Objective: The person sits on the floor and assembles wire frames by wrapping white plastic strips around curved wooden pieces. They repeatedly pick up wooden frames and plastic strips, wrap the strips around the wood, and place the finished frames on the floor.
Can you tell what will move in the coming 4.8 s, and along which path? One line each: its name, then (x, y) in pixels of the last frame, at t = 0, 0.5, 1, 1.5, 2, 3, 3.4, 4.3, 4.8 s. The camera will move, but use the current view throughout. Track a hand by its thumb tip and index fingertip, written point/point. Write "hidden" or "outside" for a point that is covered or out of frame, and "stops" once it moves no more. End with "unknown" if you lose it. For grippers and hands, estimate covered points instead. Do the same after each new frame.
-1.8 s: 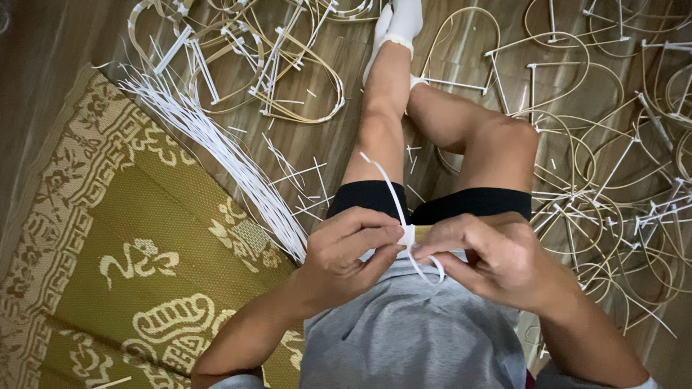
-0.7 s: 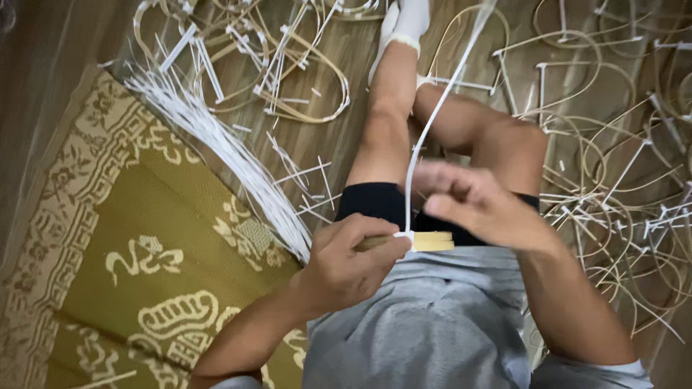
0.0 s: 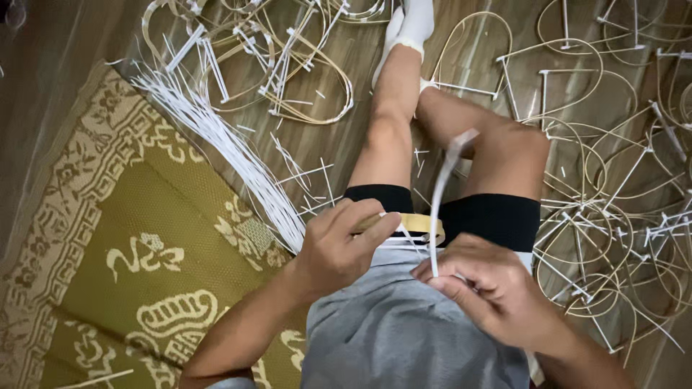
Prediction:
curved wooden frame with white crossbars: (407, 221) (400, 209) (399, 213) (408, 231) (411, 233) (420, 249) (417, 242) (402, 231) (388, 219)
white plastic strip: (434, 254) (476, 229) (450, 298) (451, 317) (439, 260) (455, 266) (437, 198) (329, 264) (274, 278)
left hand: (379, 228)/(396, 212) (375, 216)/(388, 203) (377, 218)/(385, 204) (416, 250)/(403, 225) (417, 250)/(403, 222) (412, 249)/(408, 223) (417, 249)/(405, 222) (397, 247)/(402, 244) (328, 254)/(324, 249)
right hand: (440, 280)/(432, 276) (416, 245)/(422, 210) (414, 251)/(413, 245) (414, 248)/(417, 247) (460, 258)/(454, 233) (431, 229)/(416, 196) (421, 223)/(438, 204) (414, 245)/(433, 197) (410, 228)/(424, 202)

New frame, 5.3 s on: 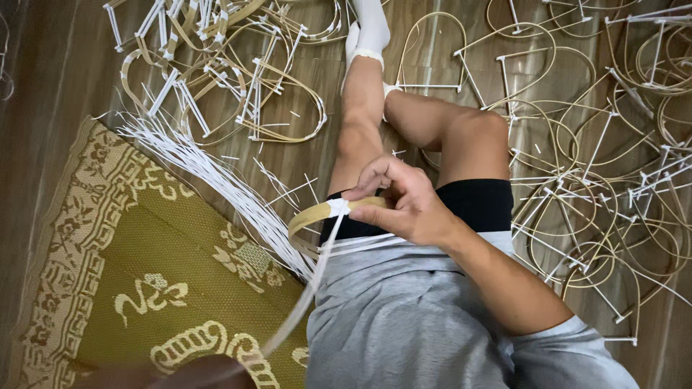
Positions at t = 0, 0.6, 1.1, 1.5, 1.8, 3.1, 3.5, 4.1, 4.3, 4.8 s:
curved wooden frame with white crossbars: (338, 206) (342, 209) (331, 204) (333, 204) (329, 208) (326, 208) (322, 214) (322, 219) stops
white plastic strip: (304, 300) (330, 286) (271, 294) (314, 267) (279, 277) (360, 295) (370, 289) stops
left hand: (175, 278)/(143, 268) (340, 233)/(335, 219) (227, 266)/(223, 258) (327, 235)/(317, 232) (327, 230)/(323, 233) (329, 235)/(318, 229) (326, 236)/(316, 230) (325, 251)/(316, 245) (324, 248)/(315, 240) (318, 244)/(316, 234)
right hand: (356, 213)/(363, 188) (348, 219)/(355, 192) (348, 211)/(356, 186) (349, 210)/(357, 186) (346, 214)/(352, 189) (340, 219)/(344, 201) (333, 224)/(337, 209) (335, 231)/(341, 216) (333, 232)/(338, 219) (333, 231)/(336, 219)

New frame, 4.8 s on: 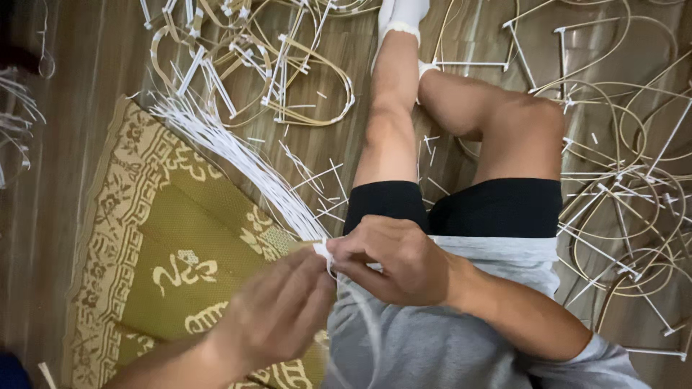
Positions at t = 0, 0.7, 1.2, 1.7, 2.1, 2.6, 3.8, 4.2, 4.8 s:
curved wooden frame with white crossbars: (321, 250) (338, 263) (342, 269) (365, 275) (367, 289) (358, 228) (375, 218) (292, 174) (377, 237)
white plastic strip: (370, 330) (319, 219) (319, 199) (220, 331) (320, 361) (338, 322) (355, 290) (349, 248) (325, 329)
left hand: (320, 275)/(318, 265) (181, 126)/(219, 140) (326, 223)/(329, 220) (346, 287)/(340, 276) (363, 323)/(350, 308) (357, 273)/(349, 260) (363, 235)/(361, 215) (287, 191)/(296, 185) (368, 243)/(383, 234)
right hand: (337, 261)/(339, 251) (364, 268)/(376, 265) (370, 271)/(374, 269) (391, 293)/(384, 284) (391, 284)/(382, 268) (378, 235)/(363, 214) (366, 253)/(362, 261) (402, 294)/(397, 278) (382, 252)/(369, 238)

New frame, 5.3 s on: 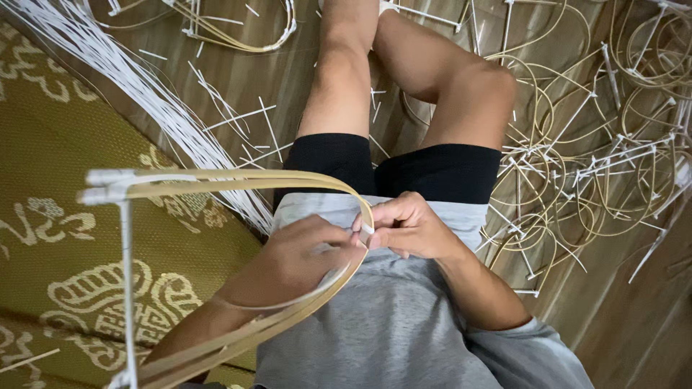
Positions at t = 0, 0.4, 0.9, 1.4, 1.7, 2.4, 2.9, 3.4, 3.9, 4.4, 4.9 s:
curved wooden frame with white crossbars: (365, 225) (376, 225) (377, 233) (376, 238) (377, 254) (379, 258) (381, 257) (380, 269) (376, 264) (383, 256) (375, 266)
white plastic strip: (297, 300) (268, 237) (361, 258) (362, 242) (364, 256) (372, 257) (374, 256) (364, 250) (341, 195) (378, 253) (323, 222)
left hand: (347, 265)/(357, 251) (161, 244)/(181, 231) (348, 289)/(352, 281) (370, 271)/(376, 256) (372, 284)/(379, 268) (370, 288)/(378, 271) (374, 287)/(378, 277) (372, 264)/(374, 250) (366, 252)/(367, 245) (358, 258)/(365, 245) (358, 245)/(375, 244)
right hand: (370, 241)/(358, 227) (381, 237)/(367, 224) (381, 247)/(367, 234) (382, 255)/(367, 240) (383, 267)/(369, 253) (382, 273)/(369, 263) (384, 274)/(372, 265) (385, 277)/(371, 266) (383, 275)/(370, 267) (386, 274)/(371, 262) (381, 277)/(363, 263)

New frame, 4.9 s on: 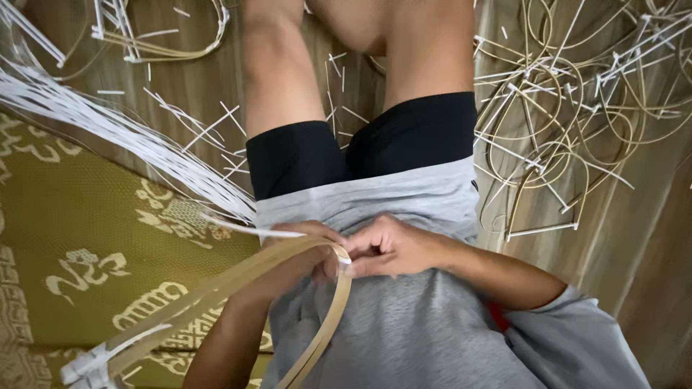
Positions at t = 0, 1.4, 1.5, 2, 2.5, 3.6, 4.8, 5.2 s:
curved wooden frame with white crossbars: (344, 260) (356, 169) (358, 169) (353, 170) (353, 168) (343, 183) (311, 236) (350, 245)
white plastic strip: (270, 232) (324, 265) (328, 270) (321, 276) (320, 282) (356, 240) (433, 328) (425, 362)
black-handled scissors: hidden (492, 206) (518, 185) (398, 235) (391, 220) hidden hidden hidden
left hand: (313, 248)/(338, 238) (353, 205)/(350, 193) (350, 205)/(348, 195) (344, 205)/(338, 205) (346, 209)/(340, 208) (337, 240)/(335, 238) (274, 312)/(289, 314) (324, 317)/(328, 313)
right hand: (351, 271)/(332, 260) (482, 207)/(490, 202) (497, 196)/(508, 192) (391, 257)/(407, 263) (386, 231)/(404, 251) (377, 261)/(369, 250) (360, 274)/(335, 259) (349, 308)/(333, 311)

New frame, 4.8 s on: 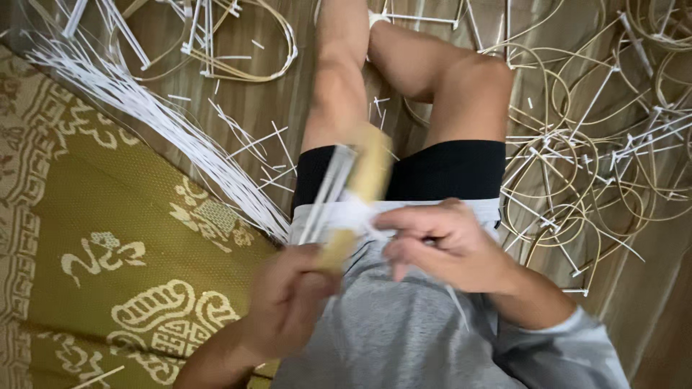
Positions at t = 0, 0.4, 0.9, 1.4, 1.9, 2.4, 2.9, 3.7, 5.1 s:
curved wooden frame with white crossbars: (355, 212) (386, 223) (378, 218) (393, 227) (391, 235) (393, 227) (394, 231) (447, 268) (413, 180)
white plastic strip: (452, 297) (442, 326) (454, 339) (468, 350) (491, 378) (478, 385) (482, 382) (369, 275) (358, 366)
left hand: (316, 268)/(326, 276) (356, 280)/(357, 285) (341, 266)/(342, 277) (355, 273)/(353, 282) (347, 284)/(347, 295) (340, 272)/(347, 290) (346, 275)/(346, 288) (361, 294)/(368, 315) (363, 221)/(366, 237)
right hand: (393, 245)/(373, 231) (381, 269)/(367, 273) (379, 291)/(393, 306) (378, 292)/(390, 301) (377, 306)/(392, 308) (370, 307)/(385, 309) (372, 305)/(398, 314) (358, 258)/(359, 253) (387, 357)/(368, 340)

